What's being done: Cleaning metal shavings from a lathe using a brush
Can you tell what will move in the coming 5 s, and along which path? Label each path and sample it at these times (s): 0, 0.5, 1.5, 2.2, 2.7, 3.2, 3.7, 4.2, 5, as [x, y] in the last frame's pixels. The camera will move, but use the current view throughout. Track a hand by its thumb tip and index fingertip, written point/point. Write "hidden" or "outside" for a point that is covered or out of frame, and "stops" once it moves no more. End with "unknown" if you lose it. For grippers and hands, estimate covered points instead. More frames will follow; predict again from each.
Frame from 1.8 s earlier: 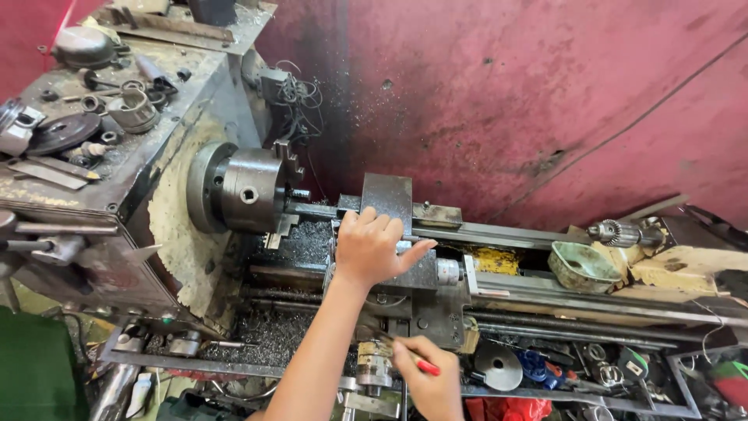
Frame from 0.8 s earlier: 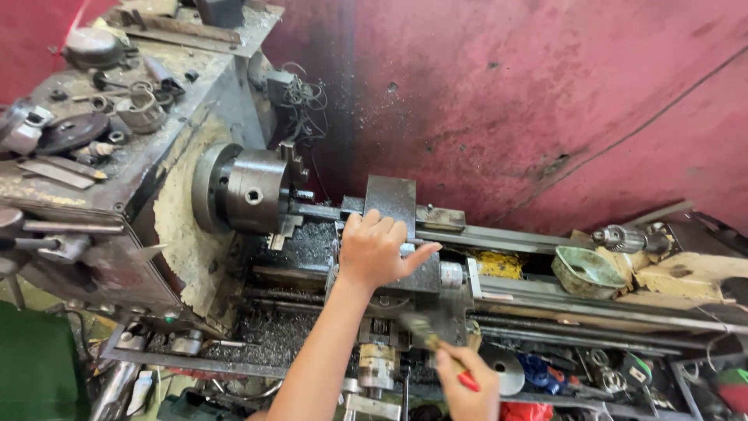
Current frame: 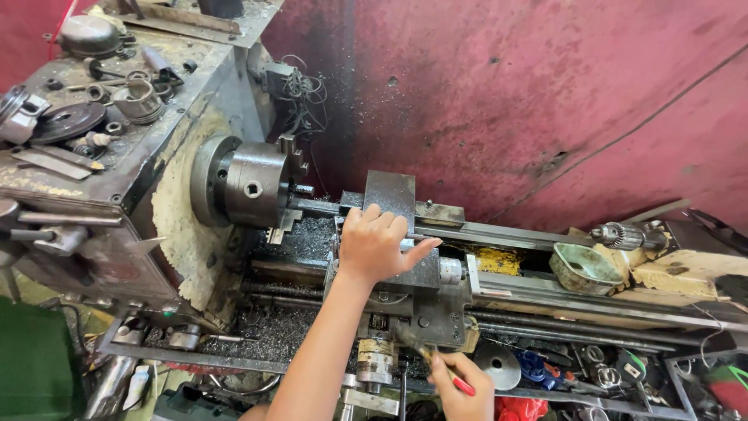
red-handled paintbrush: [435, 360] [424, 365] [424, 362] [430, 372] [424, 357] [429, 358] [418, 368] [420, 358] [419, 364]
right hand: [434, 360]/[430, 363] [417, 368]/[419, 368] [418, 368]/[414, 360] [429, 375]/[423, 374] [419, 362]/[412, 352] [425, 360]/[419, 351] [414, 371]/[409, 365] [414, 361]/[410, 350] [414, 369]/[411, 362]

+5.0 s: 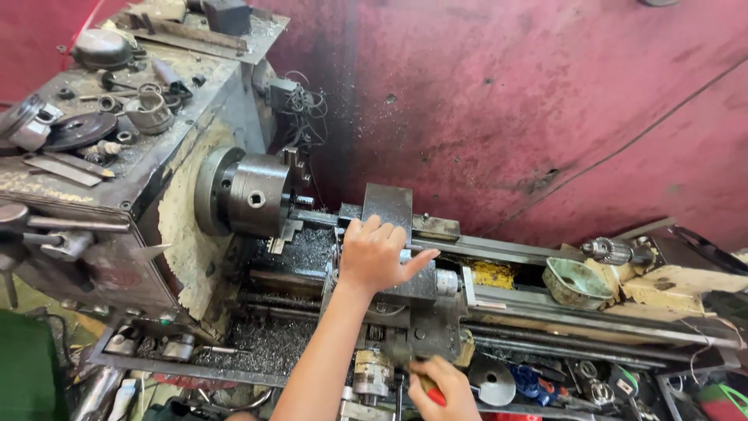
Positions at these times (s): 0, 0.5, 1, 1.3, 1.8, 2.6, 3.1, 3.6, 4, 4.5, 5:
red-handled paintbrush: [416, 373] [422, 373] [419, 368] [422, 367] [415, 379] [377, 372] [391, 359] [412, 361] [424, 360] [423, 365] [420, 381]
right hand: [411, 378]/[408, 372] [416, 379]/[410, 371] [413, 373]/[410, 359] [416, 368]/[411, 358] [410, 378]/[404, 376] [370, 366]/[364, 359] [387, 354]/[379, 348] [408, 360]/[402, 354] [423, 361]/[417, 353] [419, 370]/[416, 360] [414, 385]/[409, 373]

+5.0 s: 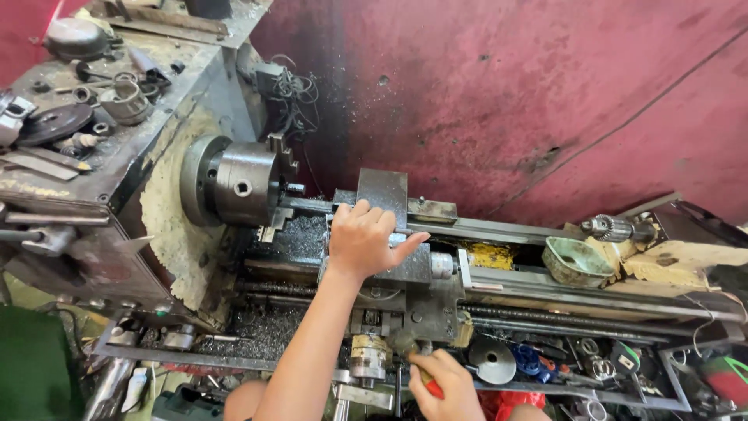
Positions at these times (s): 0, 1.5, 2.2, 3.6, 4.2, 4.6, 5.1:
red-handled paintbrush: [418, 366] [356, 352] [356, 349] [349, 354] [362, 358] [372, 337] [367, 350]
right hand: [412, 370]/[407, 358] [348, 345]/[346, 334] [349, 337]/[359, 362] [339, 356]/[341, 347] [353, 358]/[350, 360] [365, 340]/[359, 324] [362, 356]/[354, 337]

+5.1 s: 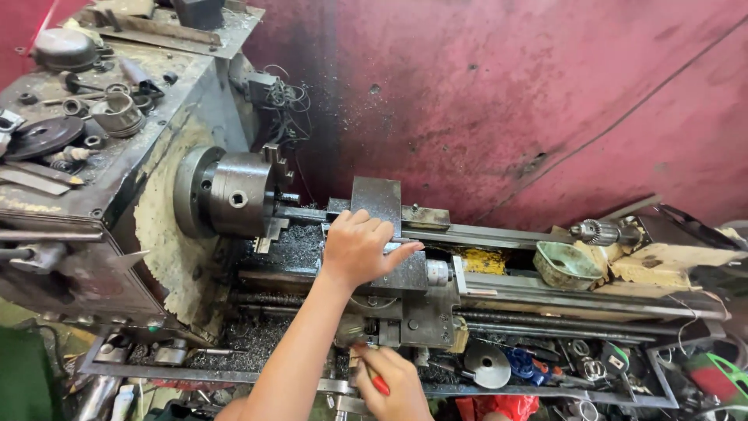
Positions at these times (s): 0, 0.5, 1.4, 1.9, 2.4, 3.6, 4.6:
red-handled paintbrush: [365, 359] [366, 369] [366, 374] [367, 358] [370, 371] [413, 366] [414, 374]
right hand: [360, 366]/[352, 347] [360, 375]/[355, 365] [355, 377]/[352, 373] [363, 364]/[355, 346] [369, 376]/[360, 366] [412, 368]/[402, 356] [412, 377]/[402, 369]

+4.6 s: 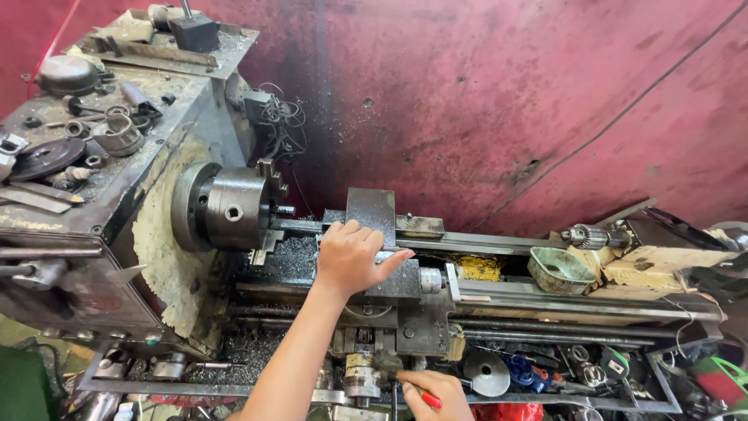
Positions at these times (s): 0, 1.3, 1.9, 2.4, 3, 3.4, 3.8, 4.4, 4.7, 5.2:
red-handled paintbrush: [408, 381] [433, 283] [434, 280] [416, 281] [392, 294] [399, 278] [405, 308] [410, 305] [398, 289] [400, 287]
right hand: [406, 384]/[397, 377] [431, 287]/[422, 275] [431, 286]/[421, 274] [409, 284]/[404, 268] [386, 298]/[377, 288] [391, 284]/[386, 274] [404, 317]/[390, 305] [407, 313]/[395, 302] [391, 288]/[382, 292] [392, 289]/[387, 270]

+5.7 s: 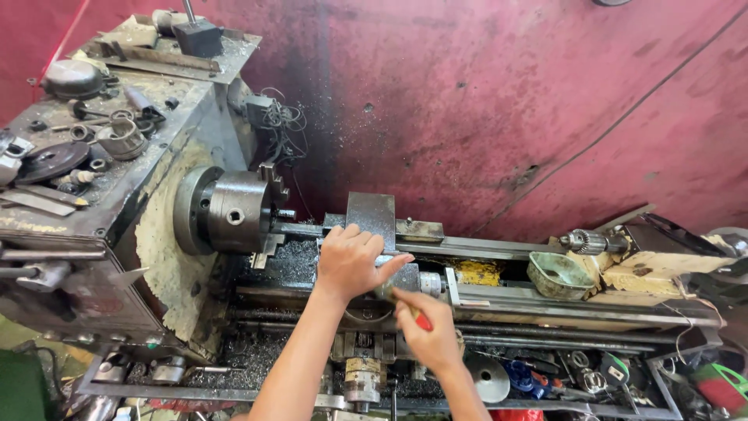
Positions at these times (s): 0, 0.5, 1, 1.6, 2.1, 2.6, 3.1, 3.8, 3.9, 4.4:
red-handled paintbrush: [406, 305] [407, 326] [423, 337] [430, 339] [406, 332] [403, 334] [412, 328] [428, 318] [403, 319] [398, 306]
right hand: [398, 310]/[390, 293] [407, 332]/[397, 318] [419, 342]/[411, 322] [426, 347]/[420, 327] [402, 347]/[397, 321] [399, 344]/[395, 323] [412, 335]/[408, 318] [420, 322]/[419, 300] [400, 328]/[395, 309] [391, 313]/[392, 295]

